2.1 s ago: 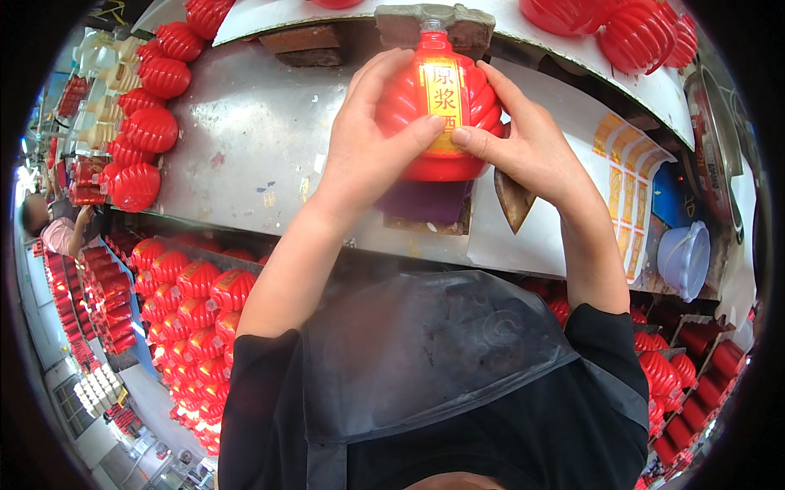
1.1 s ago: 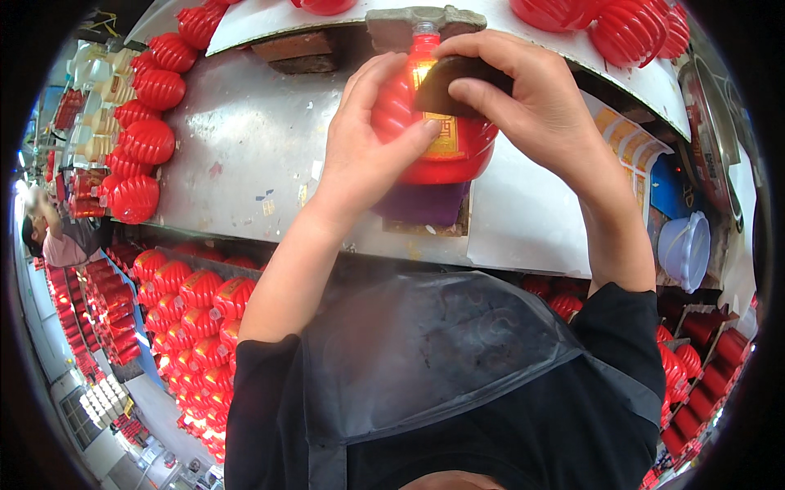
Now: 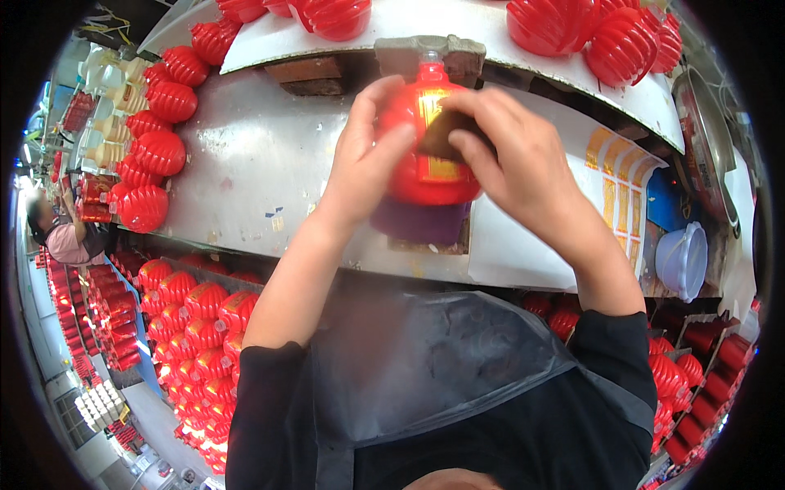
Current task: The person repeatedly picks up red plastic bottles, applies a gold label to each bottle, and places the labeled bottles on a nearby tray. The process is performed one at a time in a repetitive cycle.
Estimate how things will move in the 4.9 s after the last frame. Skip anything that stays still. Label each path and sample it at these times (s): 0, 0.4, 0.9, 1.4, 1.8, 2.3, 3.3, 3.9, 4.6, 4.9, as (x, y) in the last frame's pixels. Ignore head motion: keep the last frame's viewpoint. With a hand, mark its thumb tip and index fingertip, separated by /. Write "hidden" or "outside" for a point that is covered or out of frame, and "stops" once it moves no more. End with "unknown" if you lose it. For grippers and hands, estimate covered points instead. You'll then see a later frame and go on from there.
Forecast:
red ribbed plastic bottle: (432, 138) (439, 143) (442, 161) (446, 167) (441, 161) (434, 150) (331, 231) (254, 446) (241, 429) (241, 424)
flat brown scraper: (449, 132) (463, 59) (495, 91) (464, 115) (496, 102) (455, 177) (342, 239) (237, 250) (384, 47) (407, 51)
left hand: (415, 130)/(397, 80) (440, 99)/(418, 75) (427, 101)/(421, 81) (457, 166)/(430, 81) (457, 105)/(431, 69) (431, 73)/(431, 65) (276, 204)/(258, 195) (235, 439)/(230, 437) (228, 434)/(232, 438) (229, 426)/(231, 433)
right hand: (462, 132)/(452, 102) (468, 60)/(455, 33) (499, 95)/(497, 56) (480, 119)/(470, 80) (511, 114)/(513, 93) (470, 203)/(464, 199) (335, 217)/(304, 198) (215, 250)/(206, 235) (359, 34)/(350, 30) (381, 32)/(377, 27)

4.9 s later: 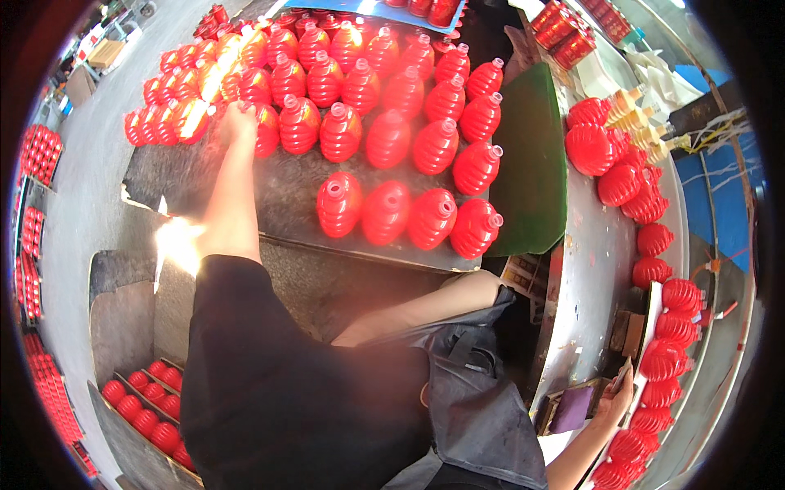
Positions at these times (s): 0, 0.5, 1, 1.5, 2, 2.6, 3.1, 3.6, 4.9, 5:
red ribbed plastic bottle: (664, 361) (664, 361) (664, 361) (664, 361) (658, 359) outside outside outside (592, 411) (589, 408)
flat brown scraper: (617, 380) (625, 349) (620, 374) (614, 394) (658, 375) outside hidden hidden (502, 481) (487, 480)
gold label: hidden hidden hidden hidden hidden (559, 478) (559, 478) (559, 478) (544, 470) (531, 469)
left hand: (252, 106)/(238, 104) (257, 105)/(244, 101) (256, 107)/(245, 99) (273, 59)/(256, 46) (616, 221)/(619, 223) (623, 305)/(625, 306) (608, 336)/(609, 335) (605, 345)/(606, 343) (604, 411)/(614, 389) (605, 406)/(614, 384)
right hand: (631, 371)/(631, 364) (637, 341)/(639, 332) (630, 364)/(629, 355) (628, 375)/(616, 378) (679, 349)/(682, 352) unknown

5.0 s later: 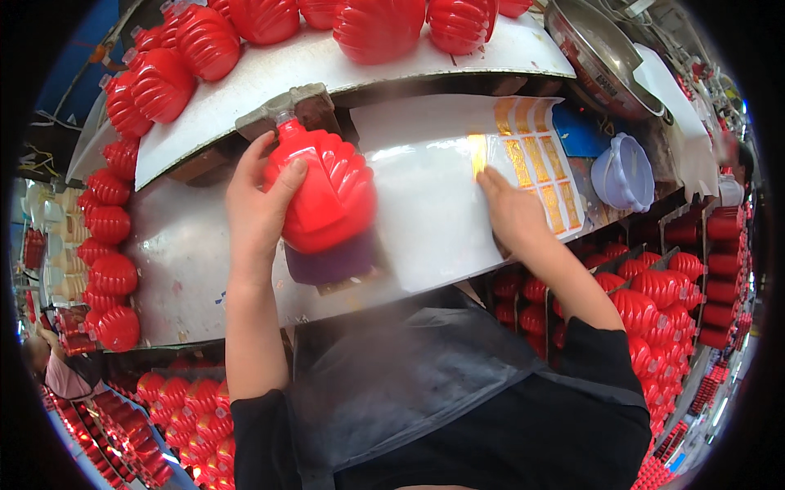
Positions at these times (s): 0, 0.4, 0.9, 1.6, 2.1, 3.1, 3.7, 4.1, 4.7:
red ribbed plastic bottle: (319, 187) (316, 188) (302, 192) (296, 190) (293, 190) (299, 198) (299, 199) (302, 195) (299, 192)
flat brown scraper: (502, 244) (509, 248) (522, 255) (447, 227) (372, 202) (396, 238) (410, 225) (400, 229) (405, 209)
gold label: (478, 156) (480, 206) (480, 224) (316, 177) (317, 181) stops
left hand: (300, 162)/(273, 140) (346, 236)/(268, 177) (334, 237)/(265, 174) (308, 158)/(278, 138) (339, 214)/(268, 163) (314, 197)/(313, 156) (293, 191)/(277, 145) (315, 197)/(281, 147) (316, 198)/(279, 146)
right hand: (497, 202)/(487, 177) (483, 262)/(482, 233) (478, 210)/(478, 223) (364, 235)/(334, 214) (319, 173)/(302, 145) (330, 201)/(327, 131) (343, 174)/(325, 128) (335, 187)/(324, 128) (342, 161)/(331, 114)

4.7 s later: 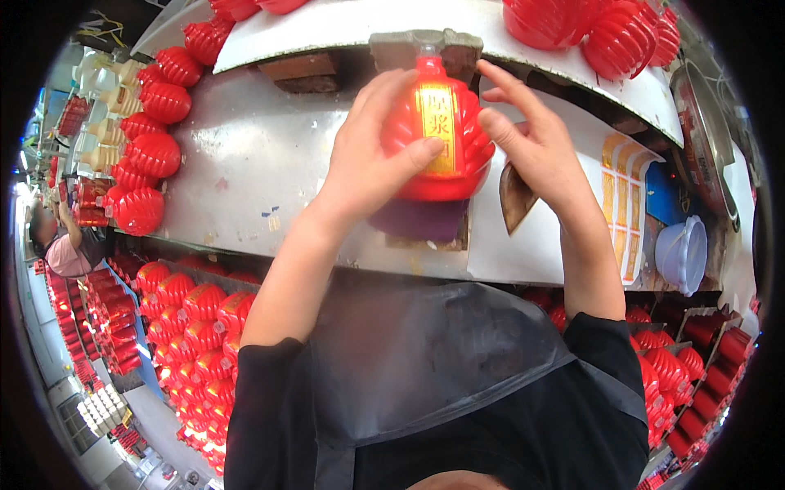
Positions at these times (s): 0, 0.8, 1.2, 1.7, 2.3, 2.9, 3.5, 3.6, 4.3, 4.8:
red ribbed plastic bottle: (435, 132) (434, 136) (438, 136) (434, 135) (430, 135) (435, 139) (435, 152) (435, 157) (433, 158) (414, 141)
flat brown scraper: (516, 195) (506, 177) (459, 67) (460, 152) (443, 128) (450, 60) (458, 204) (497, 133) (496, 100) (456, 184)
gold label: (437, 129) (440, 133) (439, 130) (438, 128) (439, 133) (441, 137) (442, 158) (444, 168) (445, 165) (420, 129)
left hand: (437, 145)/(412, 77) (439, 143)/(430, 82) (440, 139)/(411, 66) (413, 116)/(398, 71) (407, 114)/(393, 69) (445, 108)/(409, 52) (421, 89)/(408, 58) (422, 91)/(411, 59) (437, 107)/(415, 63) (369, 68)/(369, 67)
right hand: (476, 121)/(476, 71) (462, 105)/(459, 78) (479, 80)/(460, 52) (481, 178)/(472, 163) (455, 137)/(443, 102) (456, 60)/(450, 37) (465, 201)/(459, 182) (493, 129)/(501, 95) (498, 100)/(502, 70) (468, 199)/(467, 192)

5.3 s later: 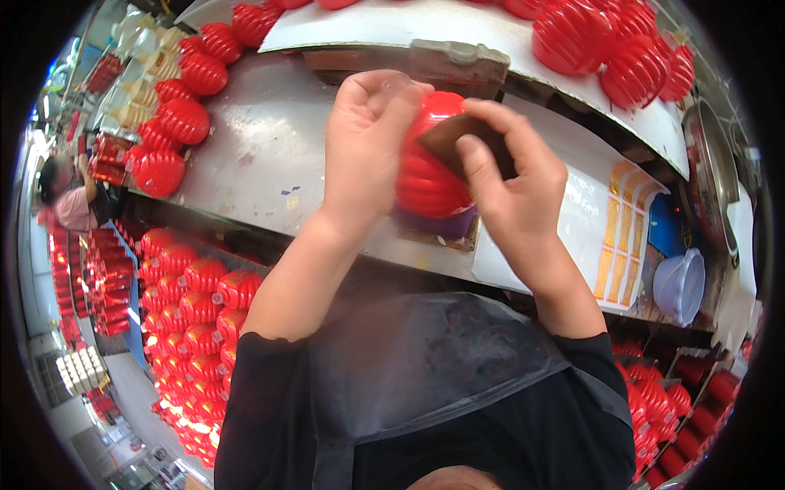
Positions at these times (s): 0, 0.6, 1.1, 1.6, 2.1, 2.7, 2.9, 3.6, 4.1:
red ribbed plastic bottle: (432, 154) (268, 264) (251, 407) (251, 407) (249, 397) hidden hidden hidden hidden
flat brown scraper: (464, 145) (297, 208) (248, 231) (288, 151) (308, 167) (517, 143) (672, 104) (674, 104) (456, 60)
gold label: (386, 175) (288, 259) (246, 404) hidden hidden hidden hidden hidden hidden
left hand: (410, 90)/(400, 81) (228, 233)/(218, 222) (224, 406)/(214, 398) (236, 412)/(233, 415) (236, 399)/(233, 402) (181, 360)/(172, 365) (172, 294)/(163, 290) (212, 211)/(208, 205) (267, 179)/(272, 165)
right hand: (476, 138)/(477, 106) (294, 203)/(281, 169) (231, 228)/(217, 211) (270, 156)/(262, 143) (291, 169)/(281, 153) (472, 75)/(471, 101) (677, 43)/(677, 48) (668, 46)/(667, 29) (439, 43)/(440, 27)

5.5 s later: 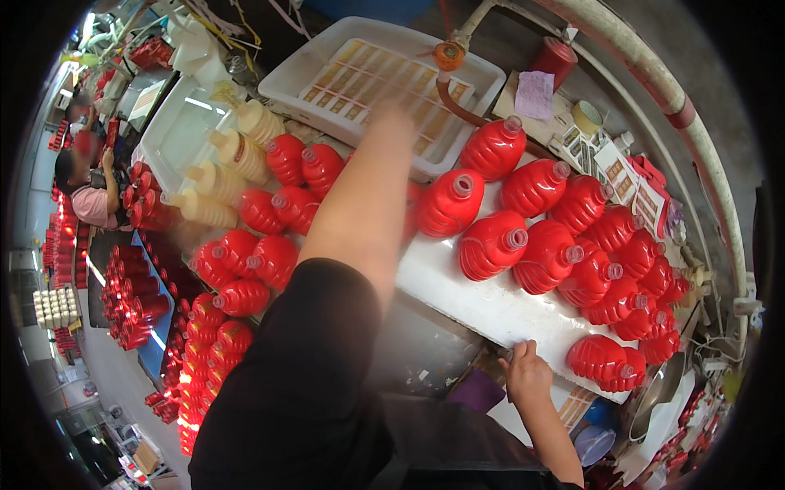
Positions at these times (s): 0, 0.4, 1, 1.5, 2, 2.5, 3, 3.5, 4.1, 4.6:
sheet of gold labels: (385, 94) (385, 93) (383, 93) (393, 87) (391, 90) (395, 92) (396, 88) (399, 84) (398, 79) (397, 77)
left hand: (403, 99)/(406, 101) (401, 136)/(396, 134) (397, 140)/(396, 134) (390, 144)/(392, 136) (380, 145)/(378, 141) (382, 147)/(380, 144) (382, 146)/(381, 143) (385, 143)/(380, 137) (389, 101)/(390, 111) (386, 99)/(387, 104)

